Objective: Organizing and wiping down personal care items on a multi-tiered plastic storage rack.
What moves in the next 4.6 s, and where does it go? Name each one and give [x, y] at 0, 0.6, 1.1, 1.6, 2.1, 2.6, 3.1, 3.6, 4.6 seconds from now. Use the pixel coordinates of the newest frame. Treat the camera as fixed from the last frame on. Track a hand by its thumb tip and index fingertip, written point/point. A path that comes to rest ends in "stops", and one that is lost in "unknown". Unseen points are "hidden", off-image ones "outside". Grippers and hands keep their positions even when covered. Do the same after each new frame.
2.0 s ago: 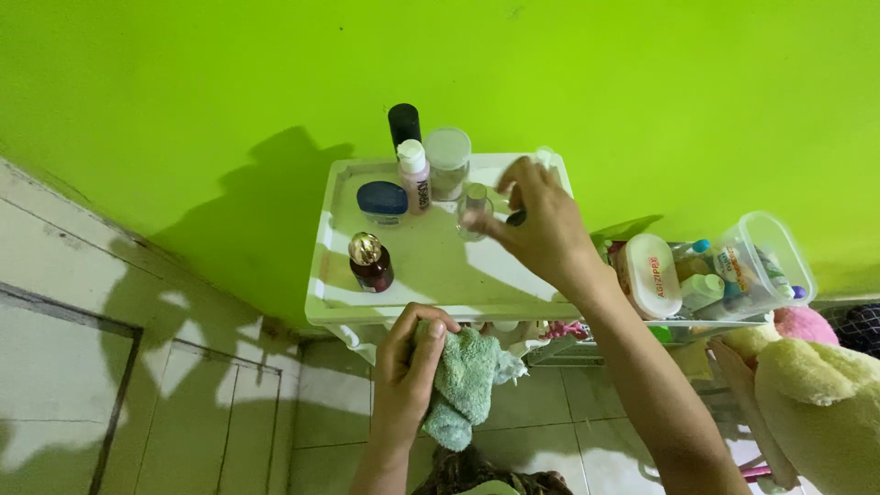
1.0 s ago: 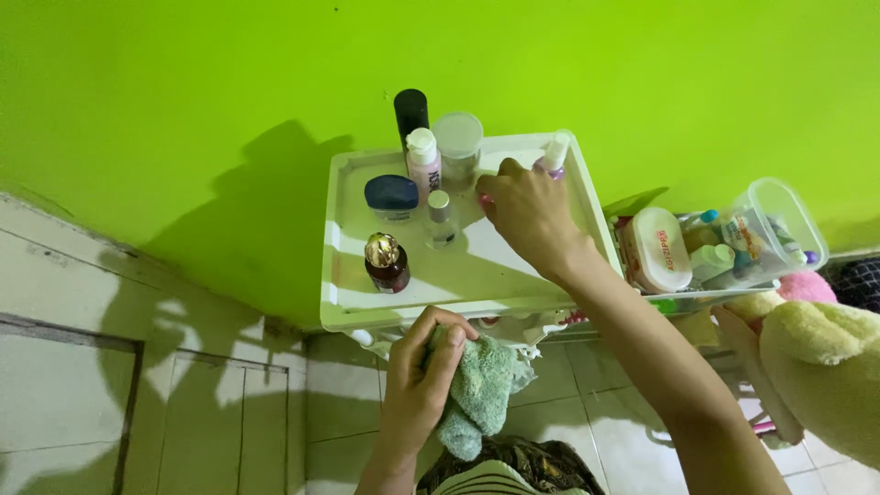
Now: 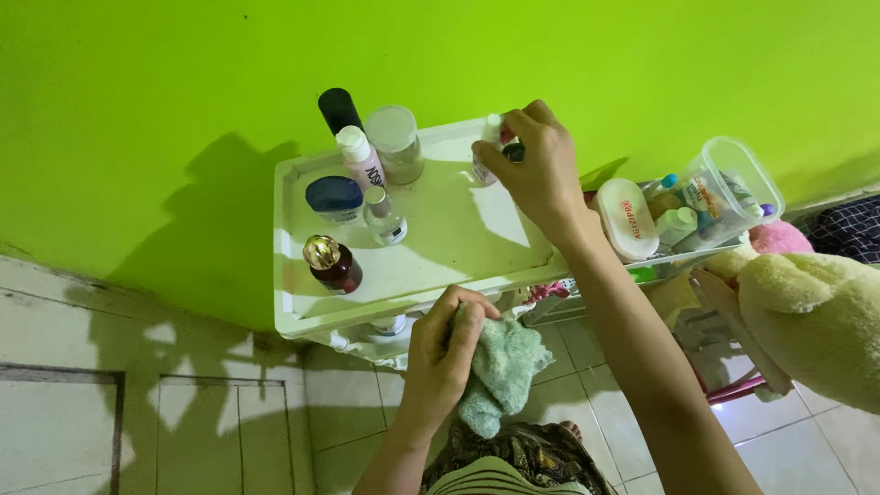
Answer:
green cloth: [500, 368] [589, 387] [638, 397] [643, 388] [688, 402] [737, 413] [729, 394] [673, 372] [616, 338]
purple spray bottle with white cap: [488, 151] [626, 286] [703, 325] [714, 313] [771, 333] [832, 343] [803, 325] [725, 306] hidden
pink hair tie: [506, 135] [619, 276] [654, 320] [705, 318] [743, 319] [749, 329] [753, 337] [681, 323] hidden
small dark green item: [513, 151] [693, 299] [714, 354] [756, 354] [790, 354] [809, 366] [805, 357] [716, 337] hidden
left hand: [476, 306]/[490, 319] [584, 310]/[584, 288] [653, 334]/[645, 328] [662, 339]/[645, 321] [707, 361]/[688, 345] [750, 380]/[737, 358] [739, 355]/[717, 343] [668, 336]/[657, 310] [609, 307]/[599, 302]
right hand: [479, 151]/[503, 136] [629, 292]/[613, 274] [670, 339]/[672, 314] [725, 331]/[702, 312] [754, 341]/[744, 318] [781, 363]/[771, 343] [772, 345]/[762, 337] [696, 326]/[692, 321] [623, 272]/[627, 266]

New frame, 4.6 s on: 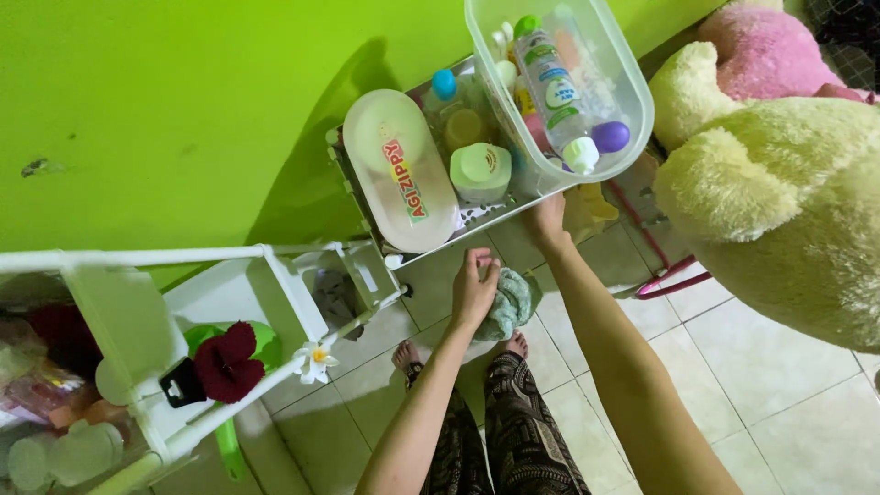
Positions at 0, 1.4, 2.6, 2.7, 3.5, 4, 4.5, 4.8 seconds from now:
green cloth: [509, 302] [492, 407] outside outside outside outside outside [566, 437]
small clear bottle with silver cap: hidden hidden outside outside hidden outside [354, 494] [419, 417]
dark red perfume bottle with gold cap: outside outside outside outside outside outside outside [500, 436]
left hand: [496, 261]/[485, 252] [431, 343]/[456, 343] outside outside outside outside outside/[453, 489] [527, 461]/[526, 434]
right hand: [525, 188]/[529, 176] [556, 357]/[547, 335] outside outside outside outside outside [570, 460]/[564, 429]

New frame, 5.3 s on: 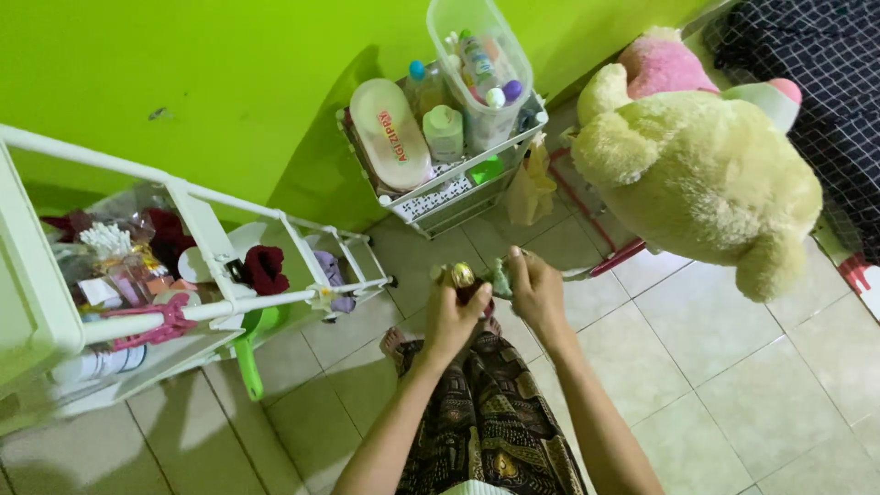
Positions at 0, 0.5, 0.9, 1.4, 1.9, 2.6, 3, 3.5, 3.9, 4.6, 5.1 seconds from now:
green cloth: [502, 279] [478, 277] [473, 264] [474, 220] hidden hidden [438, 245] [432, 263] [309, 301] outside outside
small clear bottle with silver cap: [441, 274] [436, 244] [418, 235] [415, 229] [418, 236] [436, 221] hidden hidden hidden hidden hidden
dark red perfume bottle with gold cap: [466, 283] [463, 251] [455, 236] hidden hidden hidden hidden hidden hidden hidden hidden
left hand: [489, 288]/[473, 284] [450, 245]/[443, 242] [457, 250]/[435, 225] [428, 235]/[406, 212] [432, 237]/[415, 227] [435, 232]/[423, 210] [429, 264]/[417, 246] [425, 250]/[421, 243] [286, 300]/[266, 271] outside outside
right hand: [515, 256]/[509, 268] [448, 261]/[458, 243] [454, 238]/[449, 236] [438, 210]/[442, 205] [445, 195]/[443, 192] [438, 226]/[440, 218] [433, 220]/[433, 211] [432, 233]/[432, 235] [332, 247]/[324, 248] outside outside

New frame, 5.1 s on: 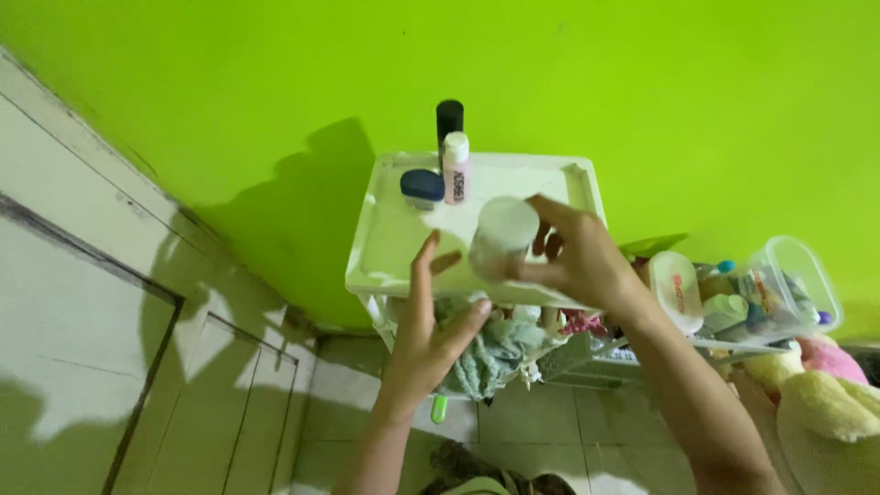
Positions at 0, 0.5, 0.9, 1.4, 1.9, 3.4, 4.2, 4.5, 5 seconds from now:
green cloth: [488, 352] [439, 378] [378, 343] [310, 376] [308, 387] [347, 370] [294, 368] [324, 343] [325, 330]
clear jar with white lid: [503, 238] [393, 305] [328, 368] [333, 407] [346, 402] [300, 378] [318, 379] [325, 379] [331, 371]
left hand: [483, 305]/[438, 236] [433, 323]/[392, 284] [363, 371]/[306, 352] [358, 409]/[310, 399] [369, 401]/[314, 388] [276, 392]/[323, 365] [320, 396]/[319, 360] [285, 374]/[314, 345] [311, 374]/[308, 346]
right hand: [511, 273]/[515, 214] [440, 399]/[434, 347] [406, 348]/[396, 324] [299, 365]/[294, 336] [306, 381]/[299, 365] [368, 381]/[357, 362] [317, 360]/[307, 323] [337, 340]/[334, 322] [343, 330]/[336, 311]

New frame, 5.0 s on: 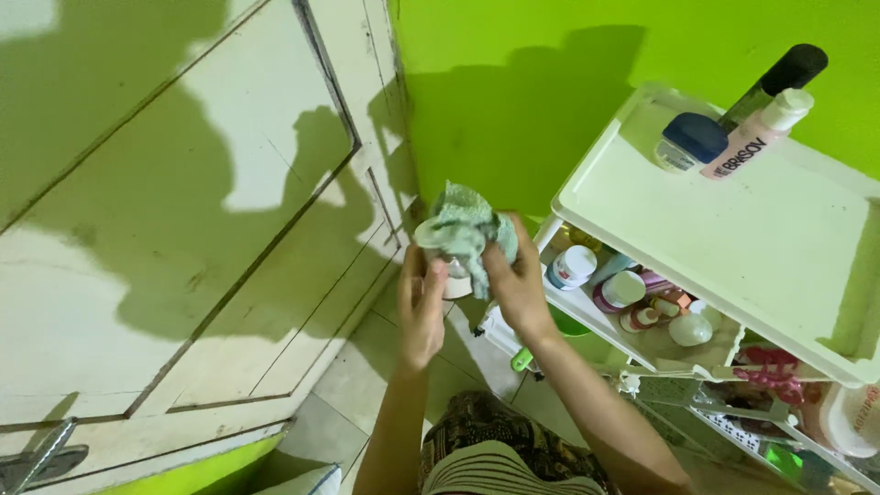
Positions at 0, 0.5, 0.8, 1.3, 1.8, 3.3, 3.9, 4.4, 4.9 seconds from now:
green cloth: [465, 231] [454, 254] [506, 226] [790, 334] [860, 486] [679, 460] [655, 437] [642, 427] [653, 447]
clear jar with white lid: [451, 272] [461, 291] [480, 266] [672, 316] outside [716, 437] hidden hidden hidden
left hand: [436, 265]/[437, 238] [481, 306]/[473, 261] [461, 278]/[474, 229] [613, 294]/[627, 266] outside/[808, 414] [700, 444]/[695, 415] [681, 430]/[677, 409] [653, 418]/[649, 404] [671, 433]/[661, 415]
right hand: [485, 240]/[482, 219] [469, 249]/[459, 222] [525, 234]/[525, 192] [799, 365]/[821, 315] outside/[879, 481] [674, 458]/[696, 448] [649, 434]/[669, 423] [638, 424]/[646, 421] [648, 443]/[667, 440]

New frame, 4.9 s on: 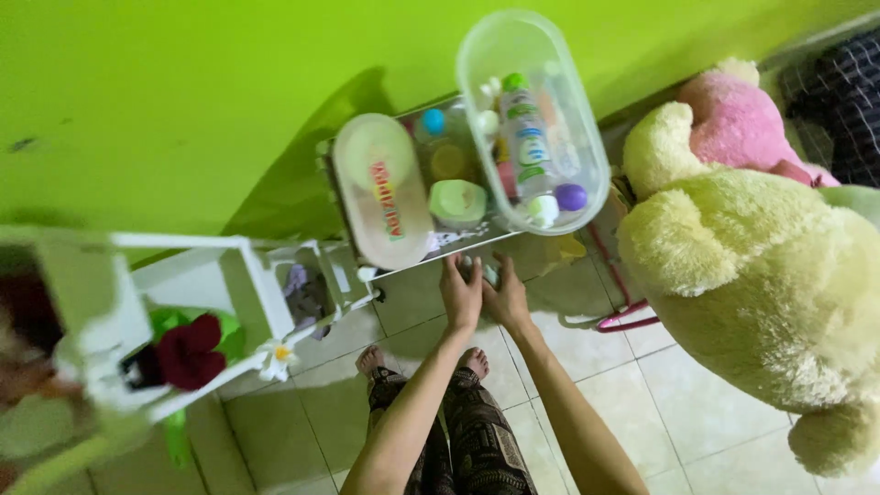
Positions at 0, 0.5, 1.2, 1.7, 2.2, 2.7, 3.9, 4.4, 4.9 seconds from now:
green cloth: [488, 275] [320, 384] outside hidden hidden outside outside outside outside
left hand: [477, 258]/[460, 248] [306, 414]/[292, 376] outside outside unknown
right hand: [479, 280]/[496, 251] [320, 402]/[315, 365] unknown

